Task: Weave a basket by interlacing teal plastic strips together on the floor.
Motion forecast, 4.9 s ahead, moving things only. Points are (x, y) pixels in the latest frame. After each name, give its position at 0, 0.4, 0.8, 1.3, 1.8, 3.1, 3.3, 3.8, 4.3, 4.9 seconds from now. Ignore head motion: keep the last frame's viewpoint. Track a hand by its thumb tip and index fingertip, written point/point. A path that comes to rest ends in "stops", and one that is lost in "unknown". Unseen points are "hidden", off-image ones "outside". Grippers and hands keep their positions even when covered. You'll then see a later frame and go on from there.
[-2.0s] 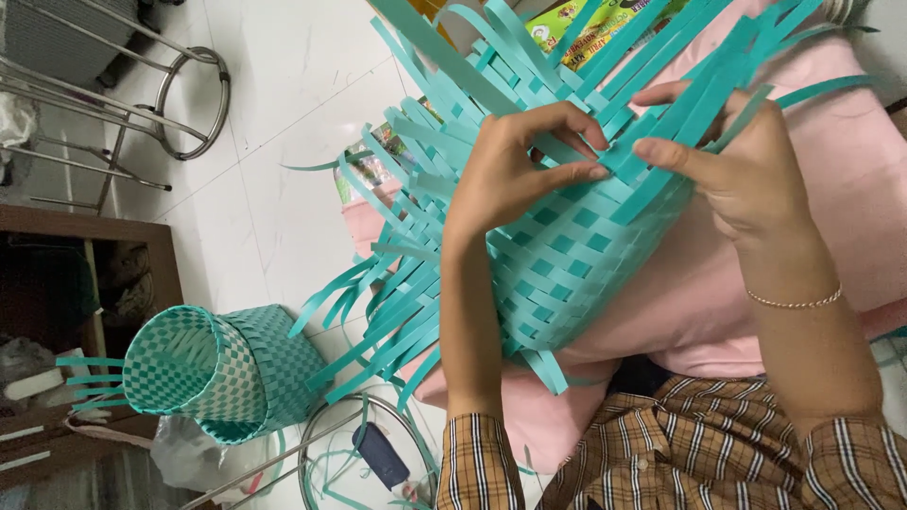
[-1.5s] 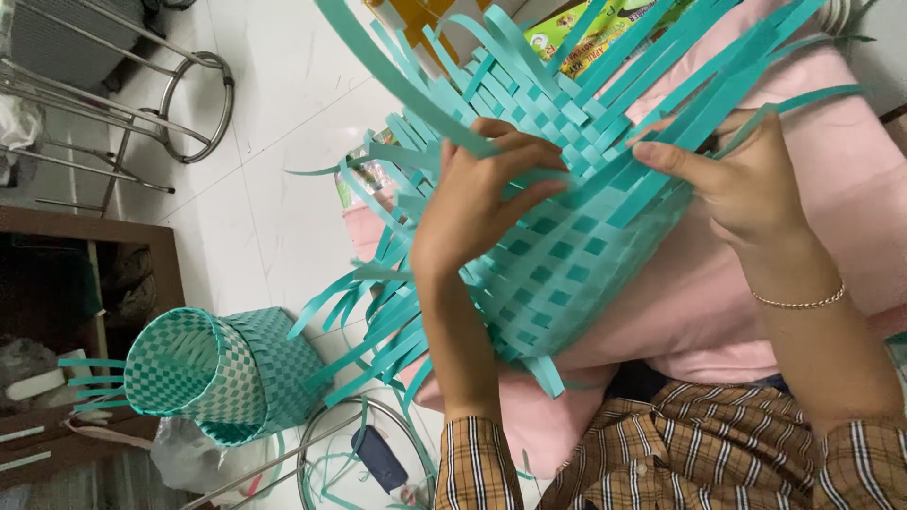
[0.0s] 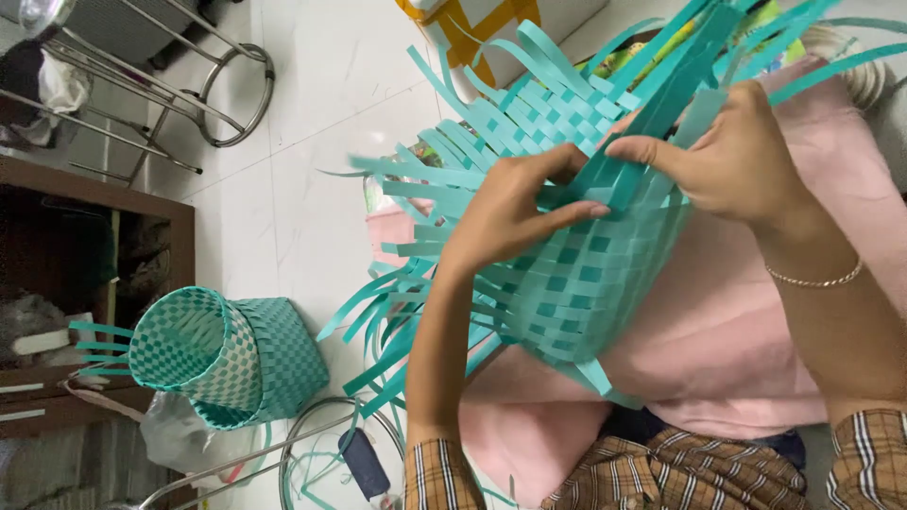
partly woven teal basket with loose strips: (567, 227) (561, 225) (540, 216) (540, 208) (526, 207) (536, 213) (541, 215) (533, 218) (547, 229) (564, 235)
left hand: (604, 207)/(580, 184) (547, 188)/(499, 192) (516, 174)/(483, 183) (487, 162)/(492, 152) (482, 163)/(484, 164) (490, 151)/(497, 156) (504, 154)/(508, 152) (490, 142)/(501, 145) (572, 230)/(557, 202) (574, 267)/(563, 241)
right hand: (609, 143)/(616, 124) (680, 132)/(704, 91) (660, 142)/(665, 109) (661, 140)/(680, 87) (643, 146)/(657, 111) (644, 148)/(681, 117) (654, 160)/(658, 123) (645, 186)/(636, 143) (663, 257)/(681, 217) (693, 216)/(710, 187)

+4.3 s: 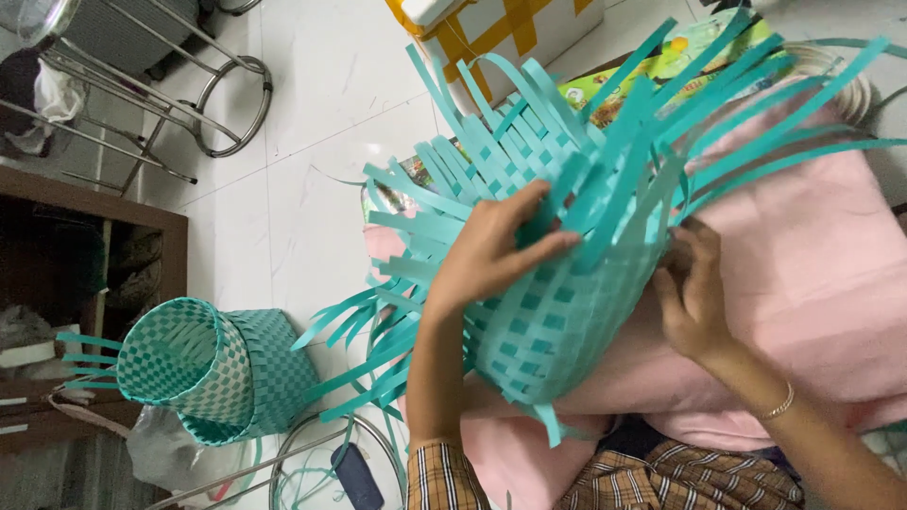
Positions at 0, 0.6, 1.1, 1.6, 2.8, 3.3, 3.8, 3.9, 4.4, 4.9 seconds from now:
partly woven teal basket with loose strips: (546, 241) (562, 247) (552, 244) (552, 238) (525, 241) (516, 243) stops
left hand: (571, 242)/(556, 214) (574, 278)/(563, 252) (565, 271)/(553, 244) (550, 238)/(539, 222) (543, 215)/(530, 182) (549, 226)/(531, 209) (568, 225)/(532, 203) (564, 225)/(537, 198) (563, 213)/(546, 175) (546, 213)/(497, 216)
right hand: (659, 269)/(676, 230) (687, 228)/(703, 200) (672, 224)/(691, 192) (667, 233)/(679, 197) (631, 254)/(649, 213) (591, 226)/(582, 212) (590, 222)/(576, 212) (592, 223)/(582, 205) (579, 236)/(580, 202) (573, 235)/(581, 209)

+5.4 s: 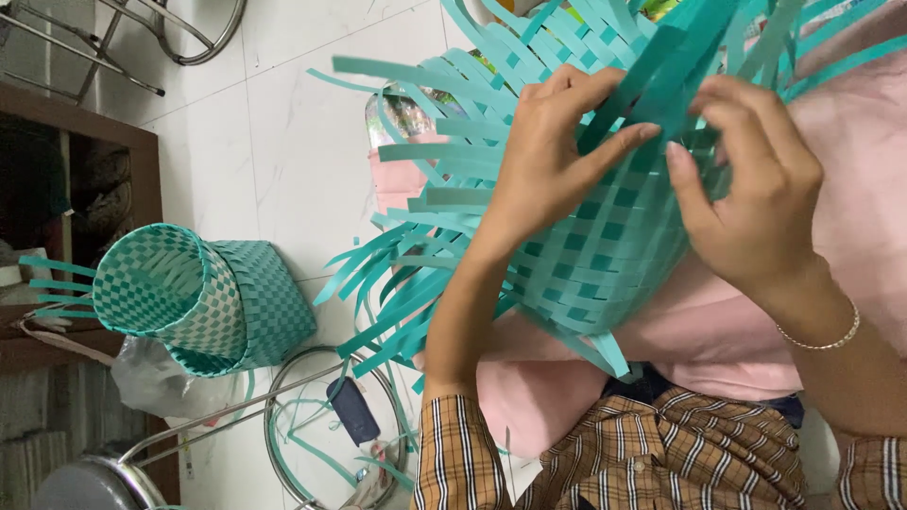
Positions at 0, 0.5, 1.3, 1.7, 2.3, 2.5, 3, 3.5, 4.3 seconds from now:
partly woven teal basket with loose strips: (588, 170) (583, 174) (593, 170) (601, 167) (601, 172) (601, 172) (606, 171) (611, 172) (616, 172)
left hand: (656, 131)/(627, 112) (645, 123)/(673, 81) (605, 151)/(576, 138) (633, 149)/(594, 137) (679, 174)/(639, 157) (674, 163)/(650, 156) (666, 164)/(646, 153) (703, 170)/(613, 167) (705, 164)/(594, 157)
right hand: (677, 142)/(696, 118) (639, 160)/(698, 154) (652, 153)/(734, 203) (667, 138)/(683, 146) (698, 126)/(702, 143) (691, 142)/(722, 139) (743, 143)/(734, 121) (719, 134)/(749, 131) (732, 153)/(762, 156)

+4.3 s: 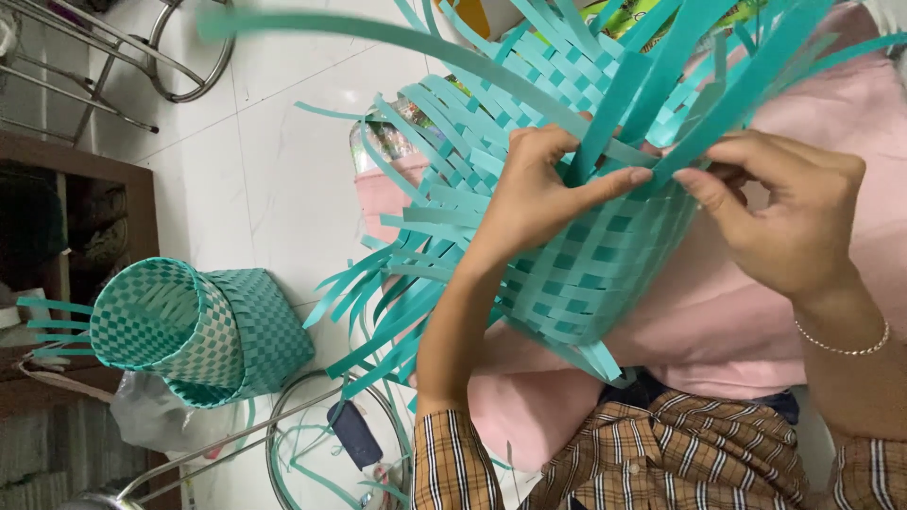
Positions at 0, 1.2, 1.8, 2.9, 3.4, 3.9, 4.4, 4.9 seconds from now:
left hand: (646, 177)/(549, 176) (643, 169)/(542, 162) (642, 170)/(544, 170) (612, 167)/(539, 184) (637, 174)/(538, 165) (633, 151)/(543, 164) (620, 153)/(605, 151) (618, 151)/(608, 158)
right hand: (679, 163)/(707, 165) (726, 174)/(736, 138) (678, 163)/(764, 71) (673, 152)/(751, 73) (686, 144)/(727, 94) (724, 139)/(717, 129) (680, 177)/(680, 165) (745, 163)/(731, 143)

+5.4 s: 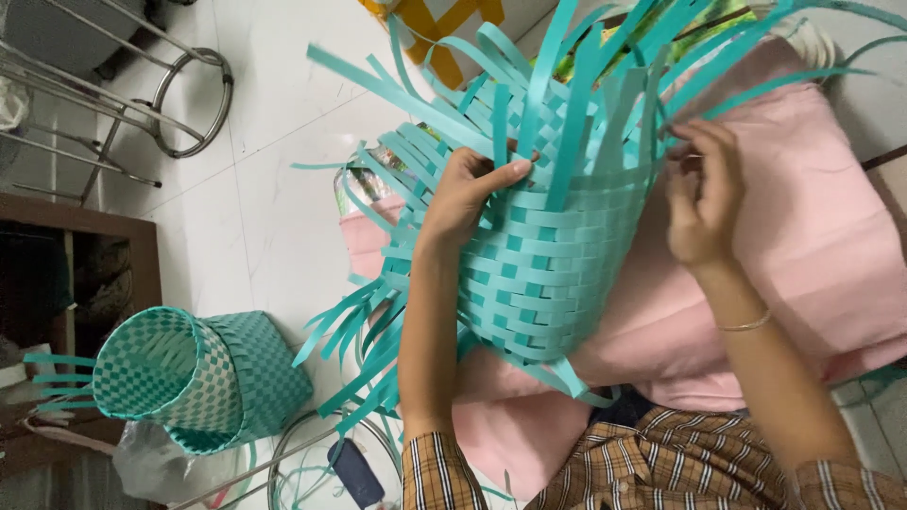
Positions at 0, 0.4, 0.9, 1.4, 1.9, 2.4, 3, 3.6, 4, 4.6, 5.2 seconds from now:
partly woven teal basket with loose strips: (539, 213) (536, 205) (532, 212) (528, 207) (558, 219) (562, 226) (563, 226) (560, 222) (558, 221) (548, 219) (538, 218)
left hand: (529, 165)/(490, 189) (525, 157)/(521, 161) (525, 159)/(505, 175) (528, 234)/(526, 220) (594, 293)/(577, 270) (611, 307)/(588, 298) (618, 321)/(613, 309) (622, 305)/(560, 282) (615, 302)/(560, 280) (602, 295)/(576, 278) (554, 204)/(536, 193)
right hand: (676, 155)/(674, 130) (638, 190)/(648, 154) (693, 164)/(709, 151) (668, 125)/(685, 119) (666, 122)/(681, 114) (716, 190)/(726, 183) (731, 199)/(736, 189) (732, 202)/(732, 190) (727, 196)/(724, 184) (686, 165)/(677, 148) (675, 172)/(658, 152)

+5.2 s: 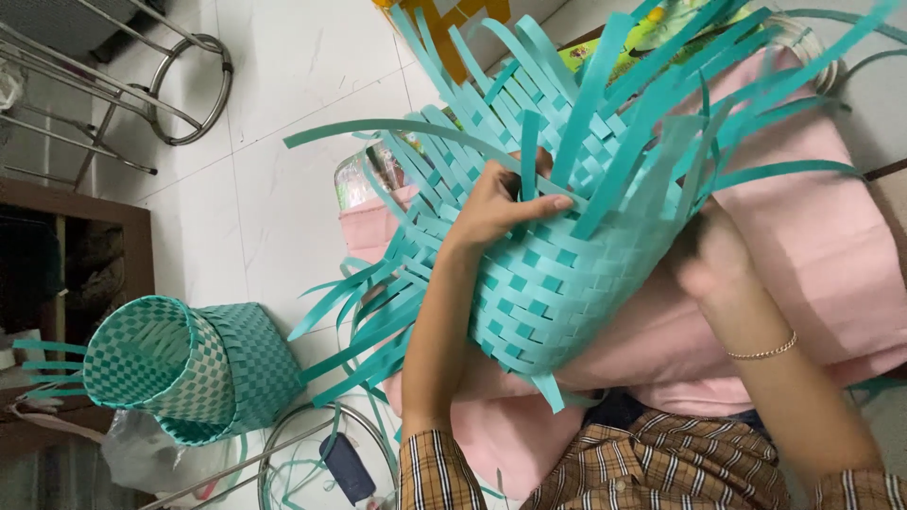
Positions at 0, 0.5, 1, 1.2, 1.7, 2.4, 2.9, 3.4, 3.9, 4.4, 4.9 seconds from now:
partly woven teal basket with loose strips: (546, 220) (538, 224) (533, 230) stops
left hand: (563, 206)/(545, 194) (568, 198)/(558, 192) (565, 224)/(538, 212) (558, 228)/(515, 223) (608, 241)/(542, 213) (599, 234)/(557, 213) (598, 225)/(592, 187) (594, 226)/(580, 163) (584, 225)/(592, 179) (580, 201)/(567, 196) (605, 228)/(581, 140)
right hand: (682, 179)/(665, 158) (660, 220)/(695, 166) (619, 227)/(629, 237) (627, 228)/(626, 218) (631, 225)/(669, 252) (646, 227)/(670, 239) (647, 227)/(649, 222) (650, 226)/(652, 222) (651, 214)/(657, 225) (648, 208)/(706, 252) (649, 204)/(694, 256)

